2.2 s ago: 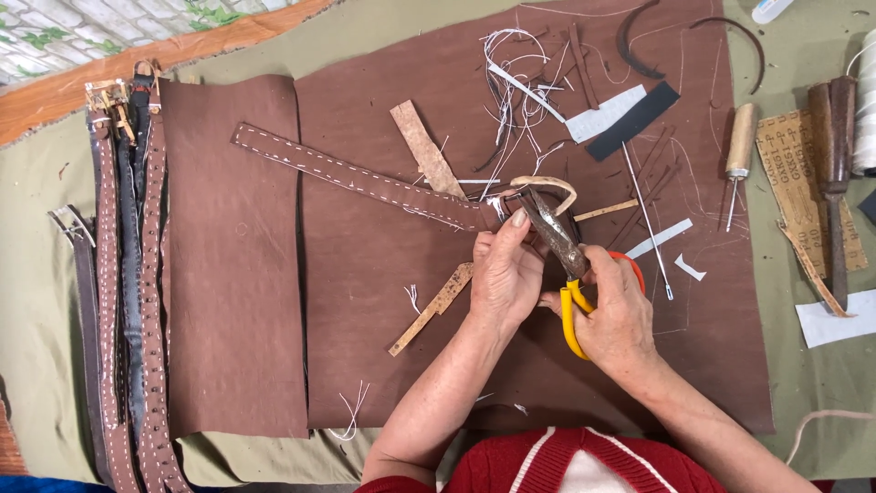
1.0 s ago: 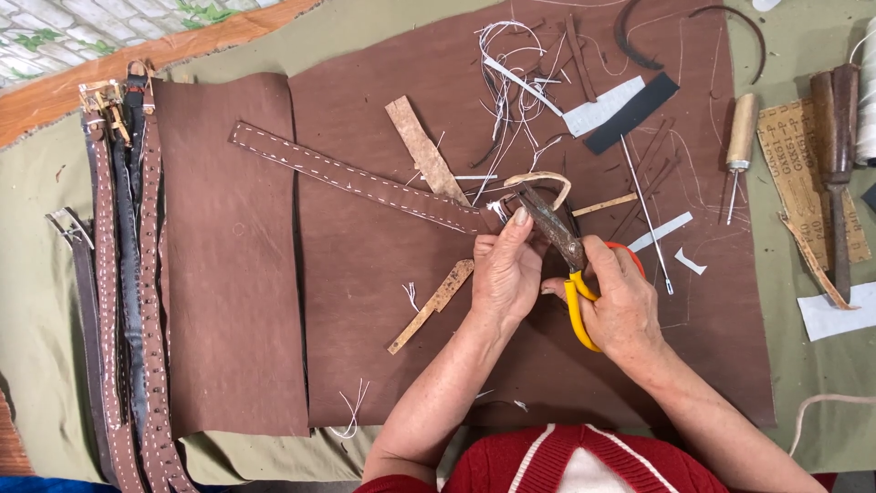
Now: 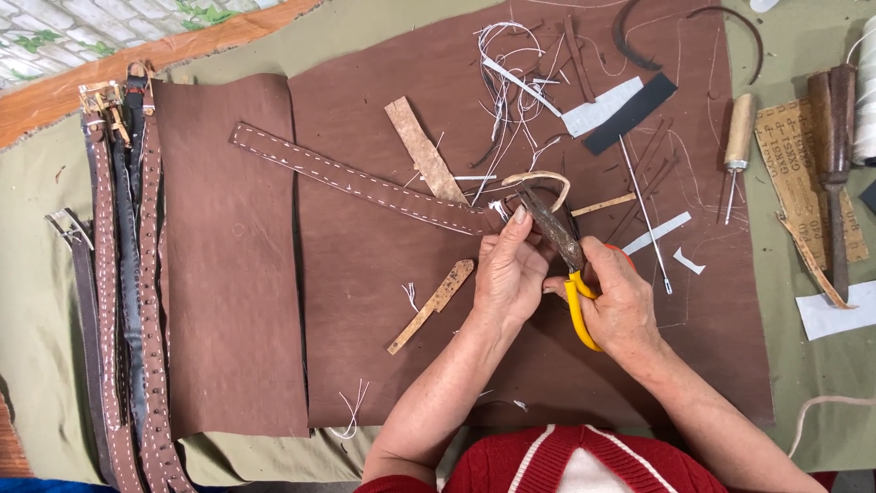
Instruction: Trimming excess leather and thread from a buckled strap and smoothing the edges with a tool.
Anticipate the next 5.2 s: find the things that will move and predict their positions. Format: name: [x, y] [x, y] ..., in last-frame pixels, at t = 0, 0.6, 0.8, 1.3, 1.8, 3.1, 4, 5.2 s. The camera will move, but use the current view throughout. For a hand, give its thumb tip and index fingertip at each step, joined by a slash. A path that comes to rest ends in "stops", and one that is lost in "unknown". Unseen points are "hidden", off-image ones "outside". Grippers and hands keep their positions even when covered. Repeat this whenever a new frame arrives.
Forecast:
brown leather strap with white stitching and tan buckle loop: [372, 188] [369, 191] [368, 189] [371, 190] [372, 187] [374, 190] [390, 197] [396, 206]
scissors with yellow and red handles: [575, 266] [584, 290] [585, 289] [578, 283] [578, 282] [585, 296] [702, 213] [702, 213]
left hand: [526, 207]/[508, 236] [516, 212]/[511, 225] [507, 217]/[508, 224] [515, 222]/[502, 242] [513, 223]/[501, 241] [519, 212]/[514, 231] [554, 230]/[546, 203] [567, 236]/[558, 233]
right hand: [550, 281]/[577, 243] [557, 321]/[577, 272] [556, 315]/[586, 268] [549, 308]/[578, 262] [553, 305]/[574, 266] [558, 326]/[579, 287] [592, 226]/[583, 205] [558, 215]/[550, 194]

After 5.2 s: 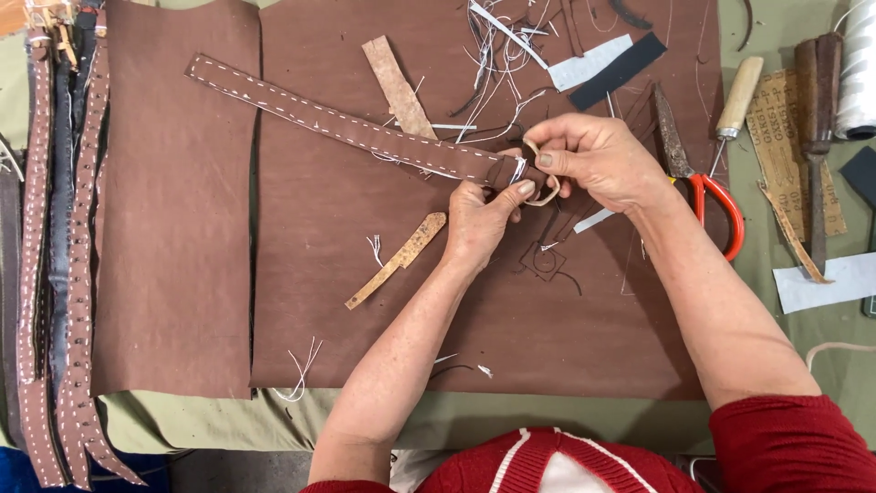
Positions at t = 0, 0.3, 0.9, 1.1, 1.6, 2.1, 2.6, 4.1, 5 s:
scissors with yellow and red handles: [683, 173] [683, 173] [683, 173] [683, 173] [683, 173] [683, 173] [683, 173] [683, 173] [683, 242]
left hand: [541, 177]/[532, 175] [539, 180]/[519, 176] [492, 143]/[500, 181] [535, 178]/[523, 178] [537, 185]/[514, 175] [530, 167]/[521, 170] [533, 169]/[524, 169] [542, 188]/[535, 185] [540, 188]/[545, 178]
right hand: [534, 158]/[527, 138] [529, 166]/[526, 151] [532, 161]/[532, 147] [531, 162]/[531, 147] [533, 154]/[532, 142] [532, 159]/[530, 144] [535, 157]/[526, 145] [667, 226]/[699, 181] [662, 297]/[644, 239]

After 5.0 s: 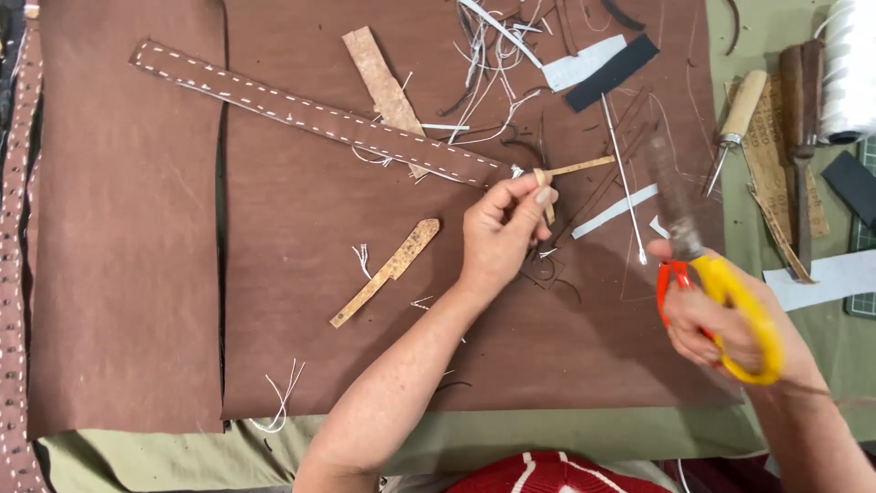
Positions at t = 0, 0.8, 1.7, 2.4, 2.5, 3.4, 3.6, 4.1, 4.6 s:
scissors with yellow and red handles: [688, 249] [653, 254] [639, 255] [635, 250] [635, 250] [638, 249] [666, 238] [688, 192] [688, 192]
left hand: [542, 194]/[546, 183] [574, 213]/[571, 210] [572, 214]/[567, 214] [572, 211]/[571, 207] [573, 213]/[570, 209] [576, 214]/[575, 203] [573, 209]/[571, 190] [267, 100]/[267, 93] [253, 59]/[201, 62]
right hand: [668, 306]/[648, 246] [622, 324]/[666, 241] [621, 302]/[651, 234] [651, 286]/[648, 239] [650, 286]/[645, 238] [626, 272]/[646, 249] [639, 256]/[652, 208] [721, 163]/[722, 154] [495, 216]/[502, 165]

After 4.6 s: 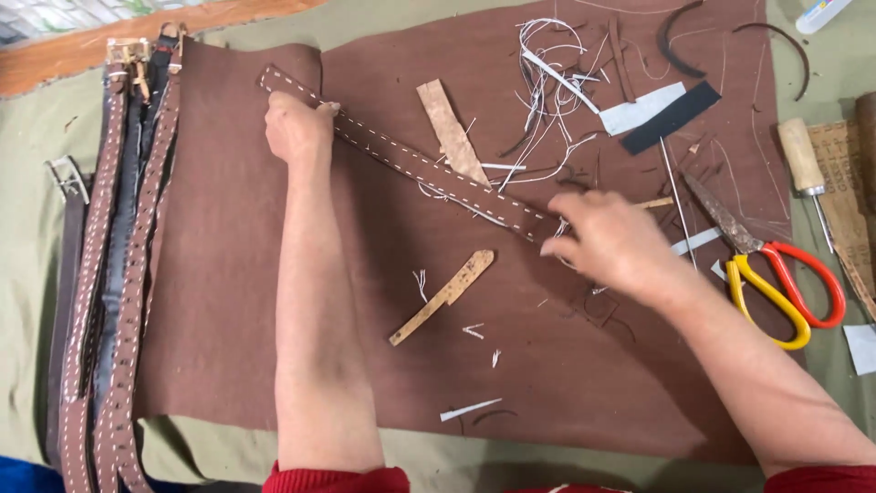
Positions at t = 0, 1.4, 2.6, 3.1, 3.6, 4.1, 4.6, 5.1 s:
brown leather strap with white stitching and tan buckle loop: [408, 163] [461, 102] [466, 118] [465, 122] [465, 120] [461, 112] [454, 109] [441, 112]
left hand: [336, 107]/[295, 110] [514, 238]/[498, 188] [526, 208]/[529, 202] [506, 184]/[506, 182] [470, 180]/[471, 177] [478, 183]/[479, 177] [482, 168]/[483, 178] [489, 178]/[487, 174]
right hand: [542, 252]/[551, 204] [544, 168]/[531, 163] [545, 174]/[536, 173] [545, 171]/[540, 171] [533, 171]/[536, 172] [532, 162]/[524, 165] [518, 184]/[524, 165] [526, 186]/[541, 150]

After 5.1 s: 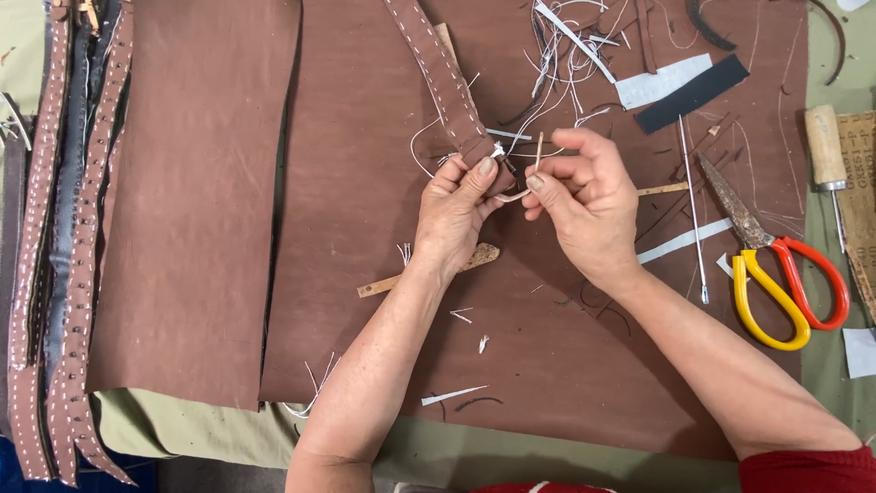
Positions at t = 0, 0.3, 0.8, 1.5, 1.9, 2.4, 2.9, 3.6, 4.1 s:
left hand: [492, 160]/[489, 155] [489, 160]/[490, 158] [488, 162]/[491, 160] [496, 165]/[499, 159] [500, 168]/[502, 161] [498, 167]/[504, 161] [499, 170]/[505, 165] [499, 172]/[509, 167] [498, 170]/[512, 167]
right hand: [534, 174]/[555, 133] [529, 181]/[526, 155] [527, 180]/[517, 160] [541, 179]/[519, 164] [544, 181]/[518, 171] [535, 182]/[526, 158] [536, 181]/[523, 172] [534, 179]/[523, 169] [536, 179]/[527, 166]

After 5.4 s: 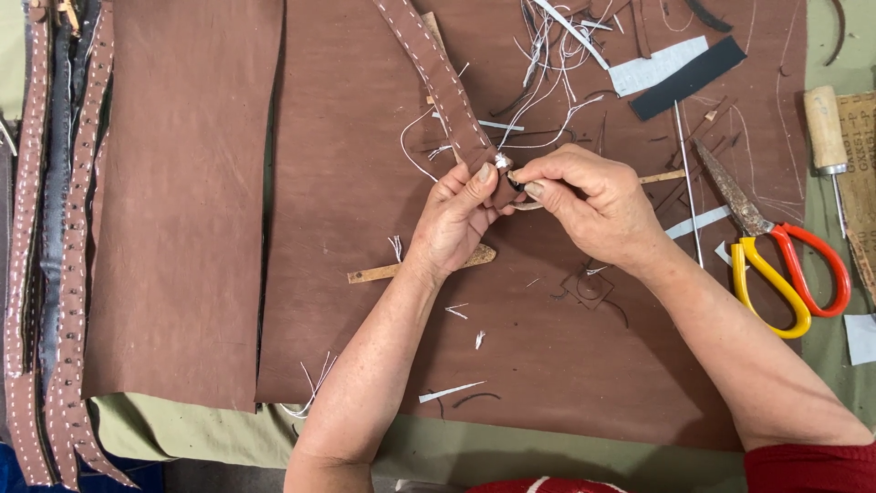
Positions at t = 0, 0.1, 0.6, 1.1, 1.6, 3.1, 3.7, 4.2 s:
left hand: [493, 170]/[505, 161] [493, 169]/[506, 160] [496, 171]/[506, 162] [507, 174]/[510, 162] [501, 171]/[502, 159] [492, 169]/[499, 151] [515, 178]/[518, 163] [505, 177]/[517, 160]

